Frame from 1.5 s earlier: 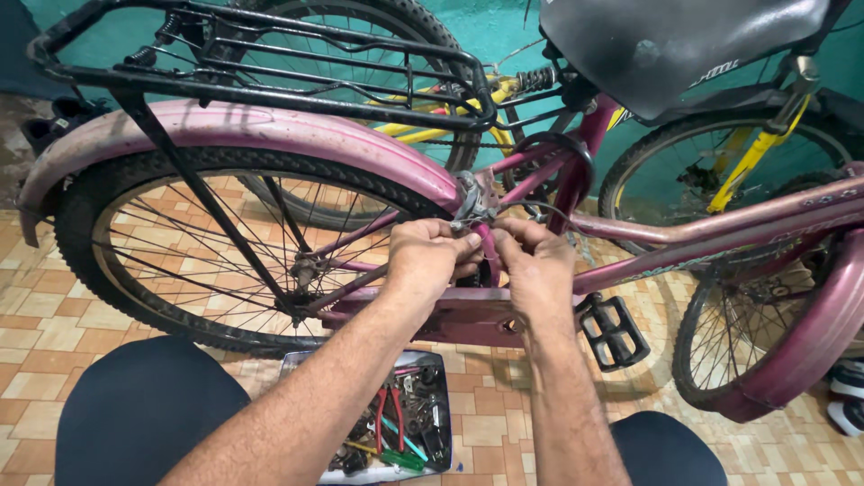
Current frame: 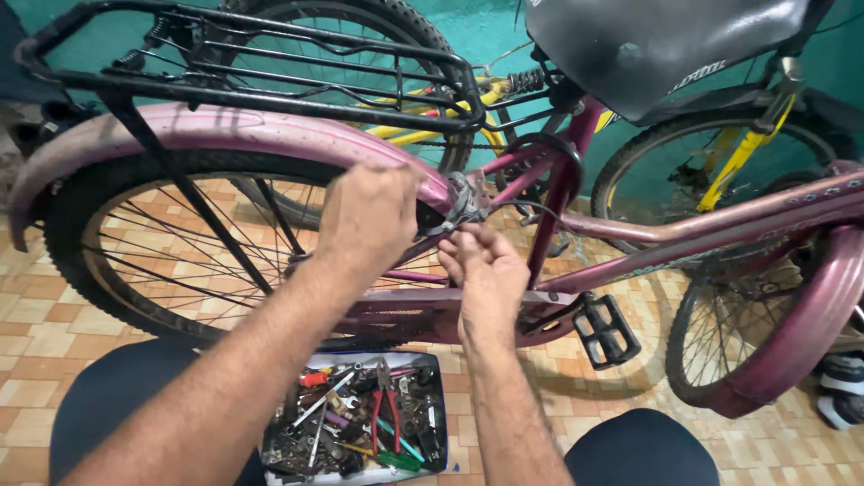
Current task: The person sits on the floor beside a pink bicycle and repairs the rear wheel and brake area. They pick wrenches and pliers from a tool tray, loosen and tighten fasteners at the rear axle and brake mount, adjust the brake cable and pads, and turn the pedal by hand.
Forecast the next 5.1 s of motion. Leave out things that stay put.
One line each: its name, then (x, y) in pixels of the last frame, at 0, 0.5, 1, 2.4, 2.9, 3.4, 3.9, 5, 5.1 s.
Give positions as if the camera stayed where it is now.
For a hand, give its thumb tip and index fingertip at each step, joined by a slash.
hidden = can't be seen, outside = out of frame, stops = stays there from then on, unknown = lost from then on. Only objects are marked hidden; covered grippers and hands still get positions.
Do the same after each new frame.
thin brake cable wire: (439, 220) (425, 218) (422, 223) (458, 227) (459, 231) (459, 230) (454, 228) (444, 223) (444, 222)
left hand: (413, 180)/(415, 178) (400, 224)/(403, 221) (368, 261)/(373, 262) (443, 244)/(442, 225) (440, 242)/(441, 225) (441, 240)/(441, 225) (443, 238)/(442, 223) (416, 203)/(428, 188) (407, 208)/(415, 194)
right hand: (466, 236)/(469, 229) (488, 242)/(494, 237) (475, 238)/(476, 232) (501, 260)/(502, 247) (482, 248)/(482, 231) (478, 240)/(478, 226) (467, 226)/(471, 214) (468, 203)/(468, 189) (491, 221)/(495, 209)

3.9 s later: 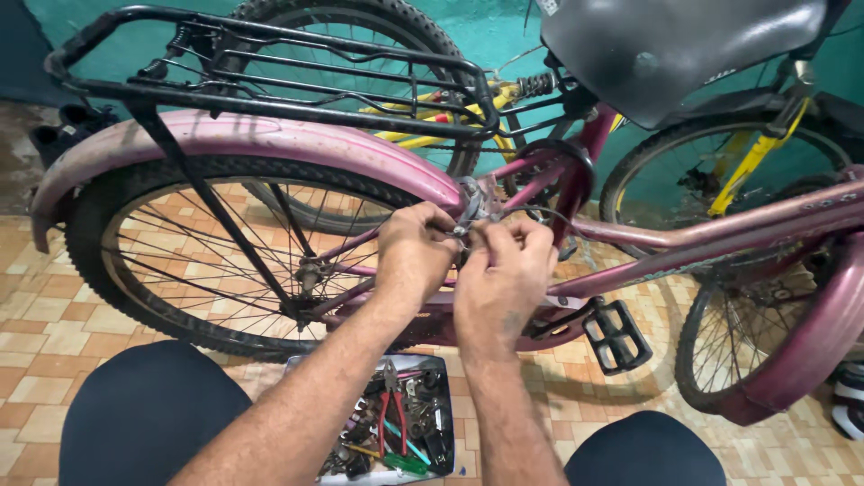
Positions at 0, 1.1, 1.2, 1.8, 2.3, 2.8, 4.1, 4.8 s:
thin brake cable wire: (464, 232) (454, 227) (454, 226) (468, 230) (459, 229) (459, 230) (472, 214) (475, 222)
left hand: (453, 242)/(452, 227) (427, 207)/(439, 192) (417, 212)/(426, 199) (448, 214)/(449, 204) (446, 236)/(450, 230) (446, 226)/(446, 217) (465, 187)/(462, 182) (455, 216)/(471, 202)
right hand: (478, 231)/(482, 219) (479, 207)/(479, 194) (502, 225)/(506, 214) (465, 238)/(473, 242) (464, 241)/(469, 232) (465, 247)/(467, 240) (490, 202)/(498, 181) (508, 211)/(504, 186)

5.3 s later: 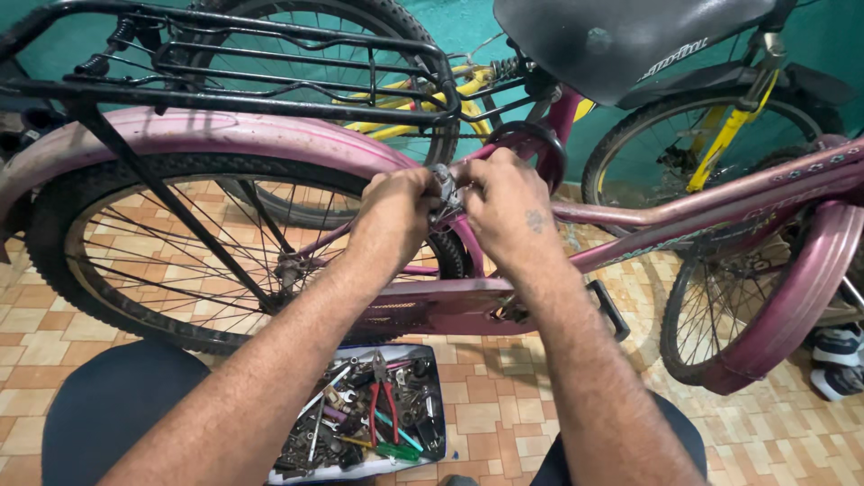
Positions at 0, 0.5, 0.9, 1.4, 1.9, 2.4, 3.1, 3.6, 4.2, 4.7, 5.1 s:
thin brake cable wire: (447, 207) (439, 213) (442, 214) (445, 215) (447, 215) (444, 215) (411, 231) (417, 236) (433, 235) (443, 232) (444, 233)
left hand: (425, 199)/(438, 193) (429, 197)/(436, 189) (437, 208)/(428, 210) (432, 209)/(429, 207) (434, 213)/(434, 204) (428, 214)/(427, 207) (388, 246)/(394, 242) (410, 267)/(408, 263) (424, 246)/(418, 237) (427, 233)/(431, 218) (429, 233)/(432, 220)
right hand: (469, 189)/(457, 174) (465, 193)/(448, 188) (453, 201)/(444, 195) (468, 235)/(484, 222) (458, 222)/(469, 215) (456, 218)/(466, 204) (450, 226)/(454, 225) (436, 234)/(441, 227) (432, 253)/(438, 246) (449, 256)/(440, 243) (454, 248)/(459, 245)

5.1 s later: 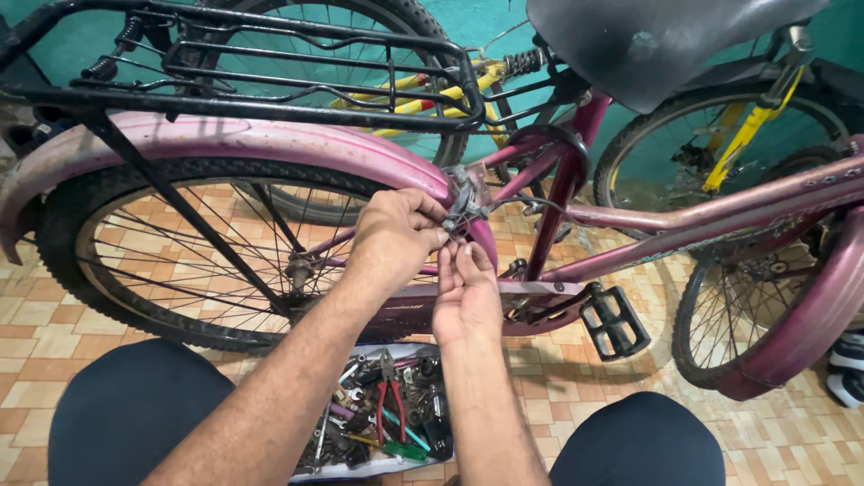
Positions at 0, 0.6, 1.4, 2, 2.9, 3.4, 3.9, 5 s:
thin brake cable wire: (458, 235) (458, 232) (459, 230) (457, 228) (465, 222) (464, 223) (471, 218) (464, 218)
left hand: (442, 236)/(446, 222) (443, 237)/(445, 223) (442, 237)/(446, 222) (441, 236)/(444, 221) (458, 211)/(455, 202) (462, 197)/(455, 192) (468, 219)/(457, 198) (449, 212)/(449, 193)
right hand: (467, 249)/(471, 246) (468, 238)/(475, 230) (468, 237)/(469, 230) (464, 236)/(491, 219) (451, 234)/(474, 223) (455, 235)/(472, 225) (460, 227)/(468, 222) (469, 225)/(475, 224)

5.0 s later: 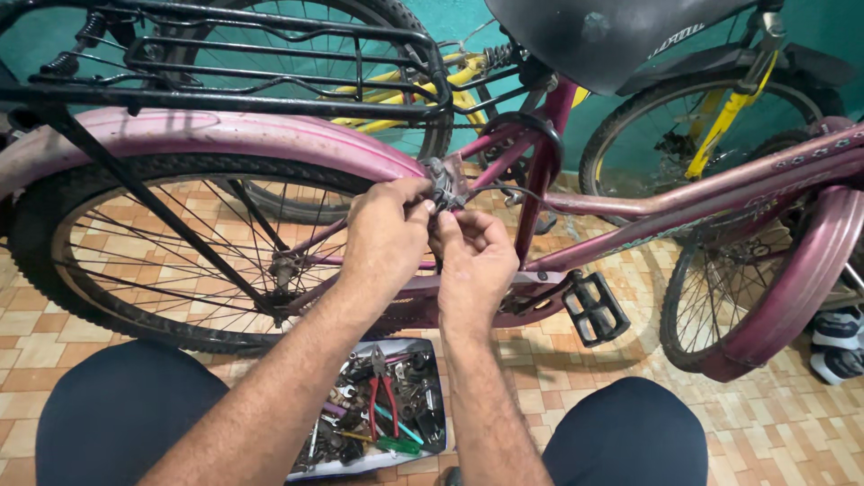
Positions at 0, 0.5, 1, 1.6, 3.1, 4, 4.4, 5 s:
slim steel wrench: (313, 440) (313, 440) (313, 440) (313, 440) (313, 440) (313, 440) (319, 431) (327, 418)
left hand: (428, 204)/(428, 185) (428, 207)/(430, 185) (428, 210)/(426, 192) (428, 213)/(424, 202) (408, 240)/(406, 254) (365, 337)/(364, 346) (356, 326)/(358, 338) (365, 325)/(366, 331)
right hand: (449, 216)/(455, 215) (452, 208)/(446, 207) (442, 211)/(434, 222) (444, 220)/(441, 221) (434, 271)/(431, 293) (371, 427)/(368, 420) (311, 426)/(298, 402) (329, 412)/(328, 388)

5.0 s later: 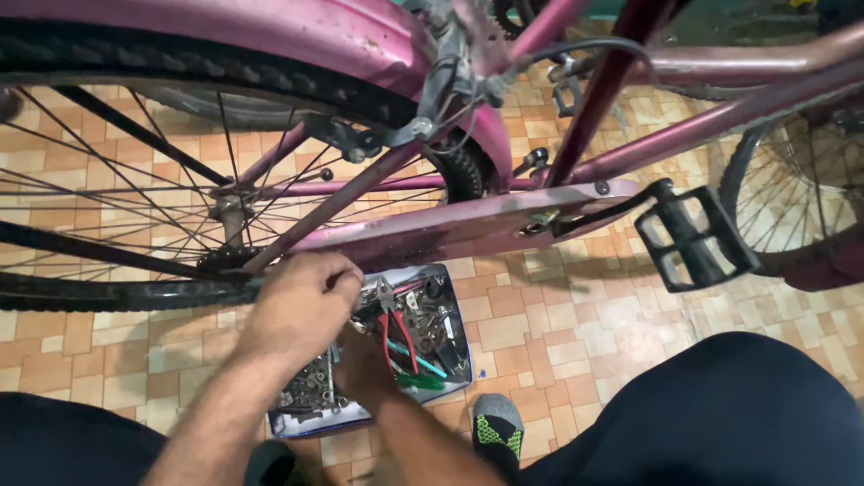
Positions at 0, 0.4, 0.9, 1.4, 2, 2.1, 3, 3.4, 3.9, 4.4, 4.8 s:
black bicycle pedal: (694, 238) (694, 238) (694, 238) (694, 238) (694, 238) (694, 238) (694, 238) (694, 238) (694, 238) (696, 242) (547, 260)
slim steel wrench: (332, 375) (516, 306) (588, 286) (604, 278) (610, 266) (615, 267) (611, 259) (625, 267) (645, 278) (645, 271) (644, 265)
left hand: (357, 277)/(360, 281) (448, 277)/(441, 273) (509, 234)/(515, 240) (523, 227)/(518, 221) (519, 220)/(520, 218) (519, 220)/(519, 216) (507, 216)/(506, 212) (505, 216)/(503, 217) (497, 212)/(505, 216) (647, 210)/(642, 203) (516, 258)/(518, 243)
right hand: (337, 354)/(332, 328) (495, 335)/(496, 324) (569, 312)/(557, 290) (592, 302)/(585, 285) (573, 285)/(563, 281) (573, 281)/(560, 282) (588, 264)/(589, 271) (555, 269)/(552, 267) (575, 292)/(562, 276) (570, 291)/(567, 283) (587, 288)/(576, 283)

